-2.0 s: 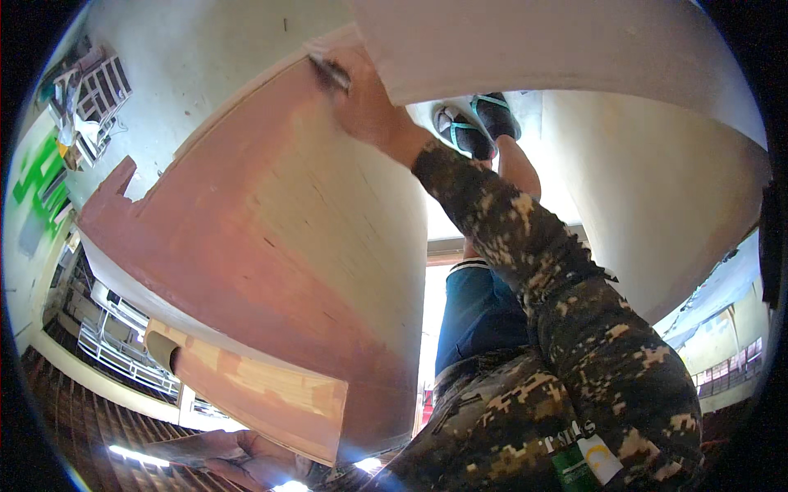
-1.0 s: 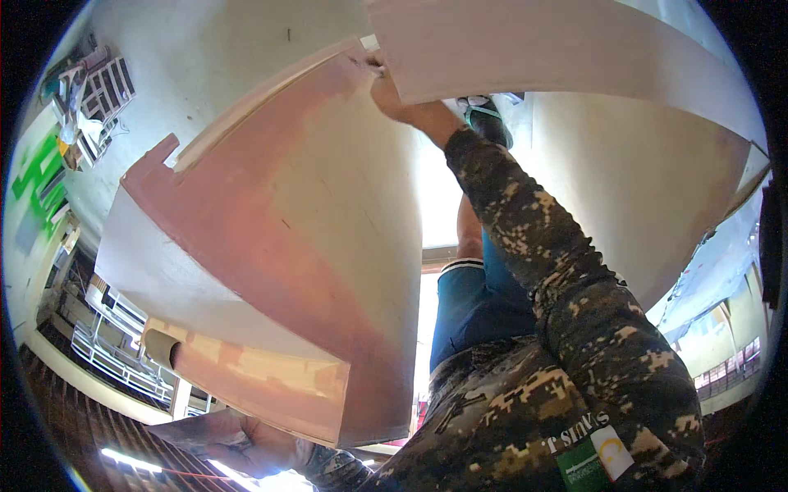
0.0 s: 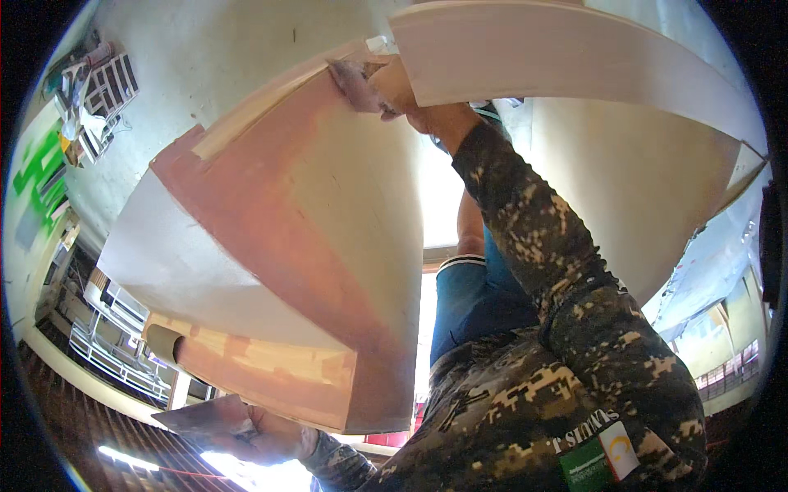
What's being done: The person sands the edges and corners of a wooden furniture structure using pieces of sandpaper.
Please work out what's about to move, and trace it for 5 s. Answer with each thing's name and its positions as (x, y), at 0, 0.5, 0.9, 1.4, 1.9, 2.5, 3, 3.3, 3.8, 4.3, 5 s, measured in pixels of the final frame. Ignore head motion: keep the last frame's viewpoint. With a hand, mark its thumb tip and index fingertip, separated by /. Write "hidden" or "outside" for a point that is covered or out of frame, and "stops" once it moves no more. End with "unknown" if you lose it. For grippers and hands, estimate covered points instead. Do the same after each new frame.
putty-smeared metal scraper: (357, 85) (342, 86) (367, 72) (332, 117) (292, 151) (315, 131) (291, 153) (349, 87) (313, 156) (285, 189) (318, 150)
wide dark metal scraper: (207, 419) (211, 410) (213, 403) (216, 404) (217, 399) (220, 392) (220, 386) stops
left hand: (214, 424)/(193, 407) (208, 435)/(183, 403) (229, 395)/(189, 403) (228, 409)/(205, 408) (224, 413)/(206, 407) (231, 409)/(210, 409) (224, 410)/(209, 400) (227, 400)/(207, 397) (225, 413)/(203, 398) (222, 412)/(201, 399) (219, 410)/(200, 396)
right hand: (376, 101)/(370, 85) (354, 103)/(340, 76) (365, 92)/(365, 73) (348, 117)/(335, 103) (315, 164)/(289, 122) (341, 142)/(315, 125) (325, 172)/(298, 139) (363, 109)/(348, 92) (352, 173)/(308, 143) (320, 202)/(289, 161) (356, 176)/(313, 142)

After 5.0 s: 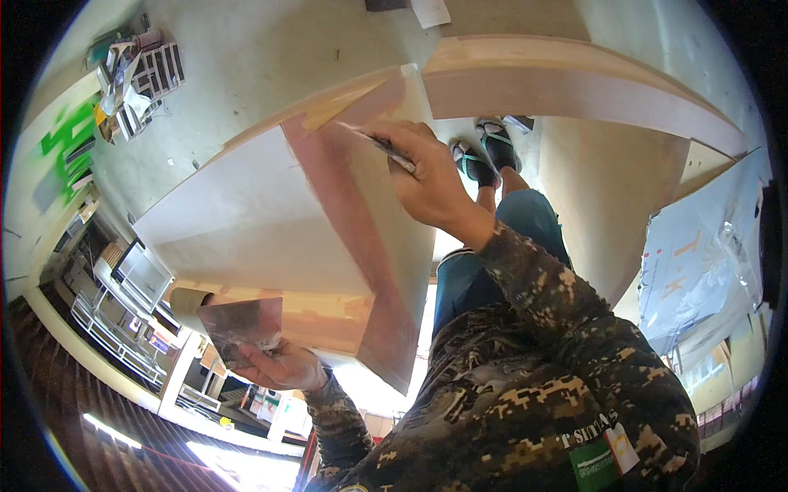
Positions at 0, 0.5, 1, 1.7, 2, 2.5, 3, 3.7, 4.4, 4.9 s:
putty-smeared metal scraper: (371, 141) (347, 139) (388, 121) (383, 105) (345, 141) (394, 102) (404, 101) (350, 147) (342, 356) (424, 274)
wide dark metal scraper: (243, 325) (241, 326) (243, 326) (242, 321) (243, 325) (237, 329) (239, 326) (244, 320) (291, 290) (322, 314)
left hand: (239, 350)/(221, 338) (240, 353)/(221, 341) (239, 351)/(221, 339) (241, 350)/(223, 337) (241, 350)/(221, 338) (235, 353)/(214, 340) (240, 348)/(217, 341) (248, 335)/(228, 334) (299, 333)/(288, 296) (317, 342)/(286, 314)
right hand: (394, 163)/(368, 135) (365, 167)/(348, 131) (399, 134)/(390, 113) (394, 125)/(384, 107) (372, 159)/(350, 134) (400, 122)/(395, 103) (405, 112)/(396, 95) (369, 162)/(346, 140) (397, 390)/(354, 392) (440, 304)/(414, 290)

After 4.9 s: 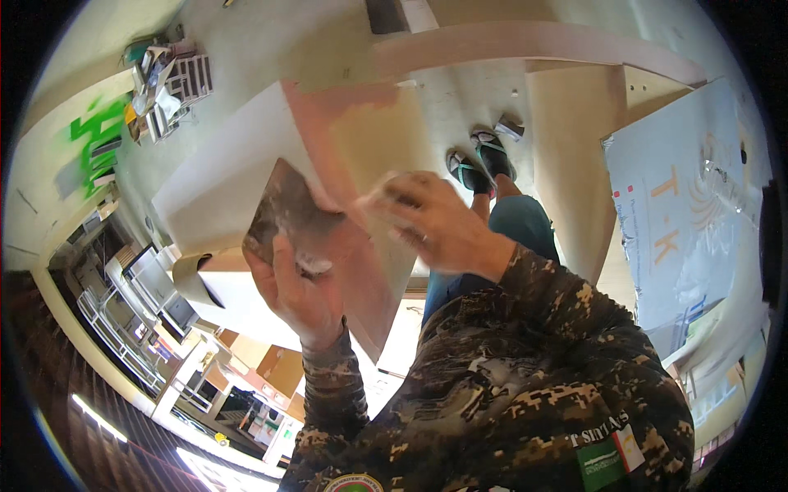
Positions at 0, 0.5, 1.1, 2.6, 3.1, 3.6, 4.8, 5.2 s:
putty-smeared metal scraper: (383, 198) (367, 208) (336, 275) (292, 223) (397, 249) (400, 292) (336, 383) (401, 336)
wide dark metal scraper: (292, 216) (321, 233) (311, 245) (258, 273) (209, 256) (227, 226) (312, 341) (278, 348)
left hand: (283, 238)/(264, 216) (309, 249)/(289, 228) (328, 271)/(312, 243) (254, 285)/(230, 269) (207, 278)/(188, 275) (226, 234)/(212, 242) (307, 349)/(288, 331) (265, 363)/(256, 351)
right hand: (401, 235)/(372, 207) (392, 255)/(358, 236) (375, 318)/(339, 306) (359, 245)/(287, 257) (428, 259)/(387, 259) (422, 296)/(392, 293) (363, 381)/(341, 390) (406, 345)/(397, 336)

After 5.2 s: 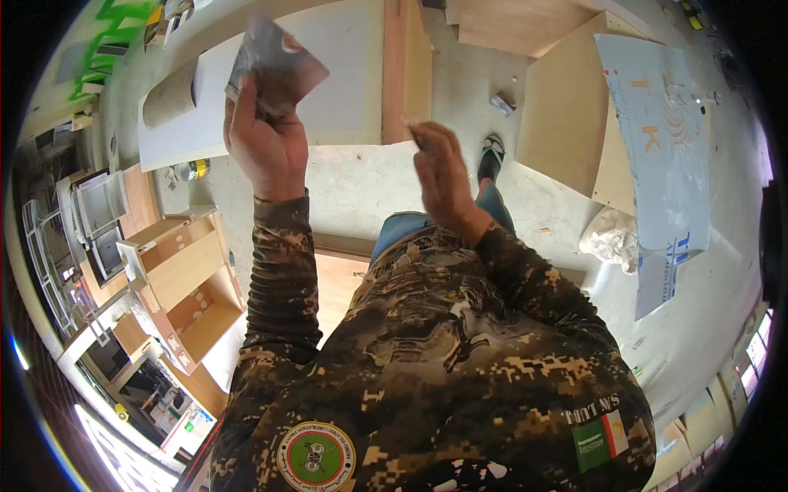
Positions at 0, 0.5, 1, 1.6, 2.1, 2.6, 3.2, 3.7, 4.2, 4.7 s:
putty-smeared metal scraper: (416, 134) (390, 113) (384, 118) (392, 35) (379, 72) (390, 35) (393, 54) (435, 39) (400, 22) (394, 15)
wide dark metal scraper: (276, 69) (276, 90) (279, 94) (280, 90) (279, 97) (281, 93) (319, 65) (259, 56) (262, 77) (252, 84)
left hand: (244, 82)/(241, 70) (259, 100)/(253, 93) (266, 99)/(259, 92) (267, 100)/(260, 93) (265, 104)/(258, 98) (267, 100)/(260, 91) (301, 70)/(290, 57) (234, 65)/(223, 57) (245, 84)/(241, 77) (238, 91)/(232, 86)
right hand: (416, 157)/(414, 129) (393, 139)/(390, 112) (388, 134)/(386, 109) (389, 52)/(387, 34) (382, 80)/(379, 63) (387, 39)/(385, 24) (404, 96)/(385, 62) (417, 69)/(406, 45) (382, 40)/(381, 22) (399, 26)/(392, 10)

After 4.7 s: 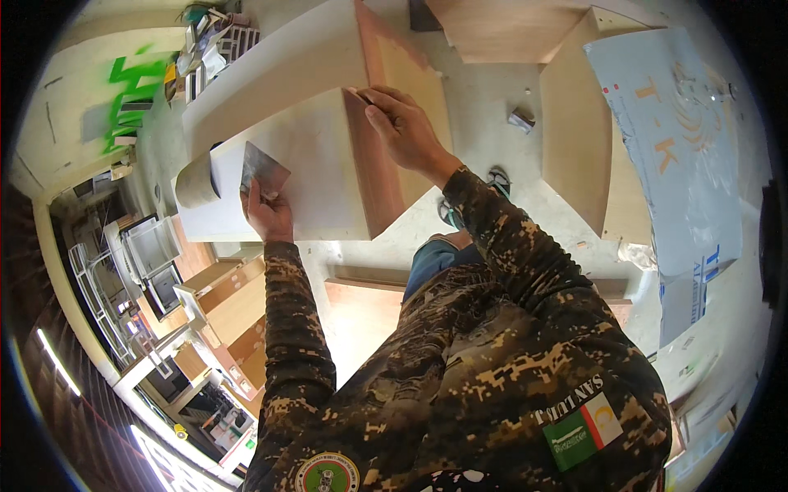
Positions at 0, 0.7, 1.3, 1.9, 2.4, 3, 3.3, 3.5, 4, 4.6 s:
putty-smeared metal scraper: (363, 97) (361, 97) (363, 141) (365, 154) (370, 191) (378, 182) (392, 164) (379, 212) (375, 205) (387, 243)
right hand: (371, 110)/(361, 91) (375, 107)/(363, 94) (370, 167)/(368, 155) (384, 160)/(373, 149) (378, 216)/(372, 202) (393, 196)/(379, 182) (392, 194)/(389, 177) (389, 237)/(382, 223) (394, 220)/(380, 201) (402, 265)/(392, 250)

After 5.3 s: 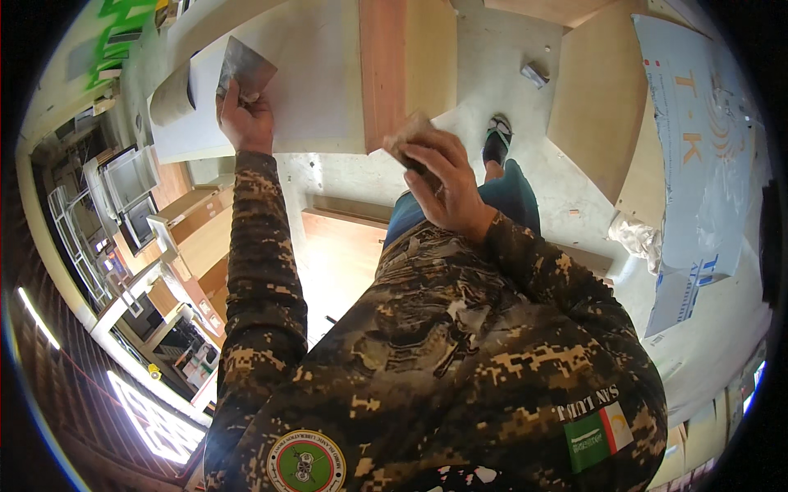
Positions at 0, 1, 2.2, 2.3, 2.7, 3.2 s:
putty-smeared metal scraper: (410, 140) (391, 181) (386, 203) (407, 158) (409, 112) (375, 87)
wide dark metal scraper: (245, 70) (247, 63) (264, 194) (256, 198) (305, 228) (319, 222)
left hand: (227, 82)/(228, 78) (228, 76)/(228, 66) (265, 214)/(250, 207) (255, 216)/(244, 210) (298, 240)/(290, 232) (313, 235)/(307, 226)
right hand: (408, 176)/(405, 151) (412, 205)/(399, 183) (402, 229)/(380, 212) (415, 199)/(399, 178) (415, 145)/(403, 124) (396, 103)/(373, 87)

